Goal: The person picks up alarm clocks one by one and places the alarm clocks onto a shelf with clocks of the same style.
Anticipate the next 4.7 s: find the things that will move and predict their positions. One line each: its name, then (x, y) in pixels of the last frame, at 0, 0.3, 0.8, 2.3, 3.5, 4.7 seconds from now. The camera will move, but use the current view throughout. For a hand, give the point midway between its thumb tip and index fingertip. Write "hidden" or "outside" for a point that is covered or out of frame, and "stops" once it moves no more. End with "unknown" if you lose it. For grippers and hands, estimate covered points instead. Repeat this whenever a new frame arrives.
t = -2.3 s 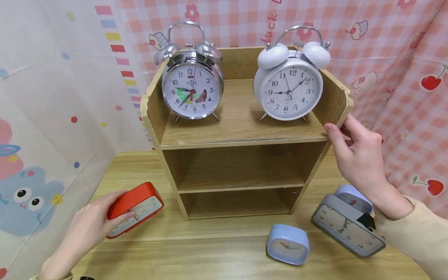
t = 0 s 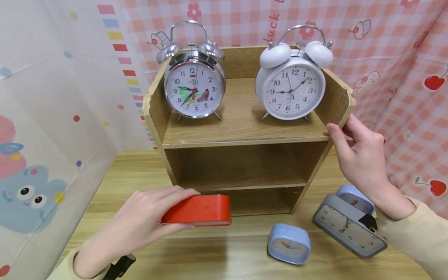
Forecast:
red rectangular alarm clock: (197, 211) (206, 201) (217, 184) (217, 171) (215, 167) (211, 167)
left hand: (197, 208) (207, 200) (215, 184) (216, 169) (218, 161) (213, 158)

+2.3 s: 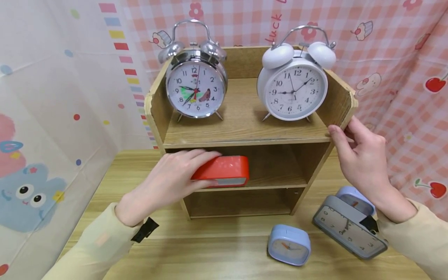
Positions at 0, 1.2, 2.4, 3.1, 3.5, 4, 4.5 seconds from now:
red rectangular alarm clock: (218, 171) (216, 168) (212, 167) (211, 164) stops
left hand: (217, 170) (219, 162) (214, 158) (212, 154) (211, 152) (211, 152) (214, 165)

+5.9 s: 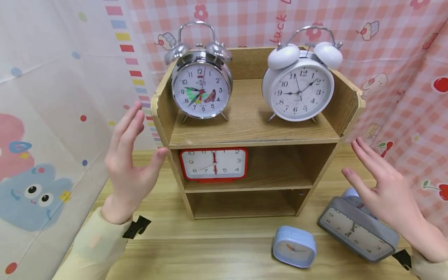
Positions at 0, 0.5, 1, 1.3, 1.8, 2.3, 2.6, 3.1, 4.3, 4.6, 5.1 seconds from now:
gray rectangular alarm clock: (358, 229) (358, 229) (358, 229) (358, 229) (358, 229) (352, 228) (352, 228) (351, 228) (345, 220) (338, 217) (311, 210)
left hand: (157, 129) (156, 105) (162, 102) stops
right hand: (341, 156) (340, 181) (347, 196) (347, 204) (348, 213) (347, 214) (346, 215) (346, 216) (350, 212) (348, 213) (323, 214)

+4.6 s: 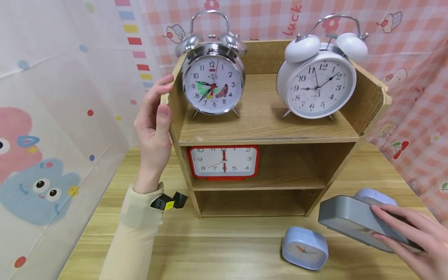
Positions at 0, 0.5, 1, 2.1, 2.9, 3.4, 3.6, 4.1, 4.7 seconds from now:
gray rectangular alarm clock: (363, 223) (338, 216) (316, 197) (299, 172) (298, 168) (298, 166) stops
right hand: (366, 217) (340, 218) (320, 199) (299, 172) (293, 168) (290, 163) stops

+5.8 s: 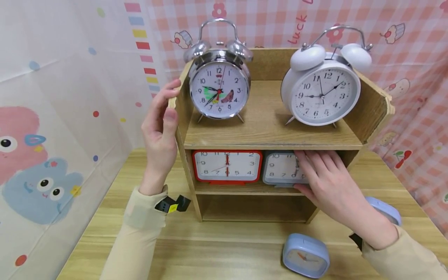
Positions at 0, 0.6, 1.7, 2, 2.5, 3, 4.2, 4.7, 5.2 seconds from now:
small light blue alarm clock: (306, 255) (306, 255) (306, 255) (306, 255) (306, 255) (306, 255) (306, 255) (305, 255) (290, 248)
right hand: (292, 165) (292, 165) (293, 198) (297, 213) (298, 229) (298, 240) (300, 242) (299, 243) (285, 239)

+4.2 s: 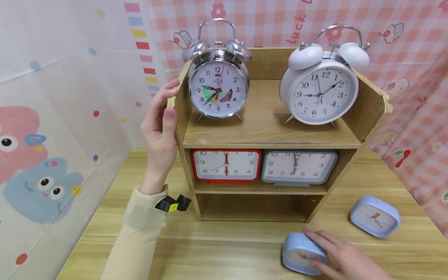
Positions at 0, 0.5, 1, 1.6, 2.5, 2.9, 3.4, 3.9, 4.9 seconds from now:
small light blue alarm clock: (305, 254) (304, 253) (289, 247) (268, 236) (245, 221) (236, 215) (230, 209) stops
right hand: (299, 241) (298, 242) (284, 238) (264, 228) (242, 215) (234, 210) (227, 205) (226, 202) (232, 199)

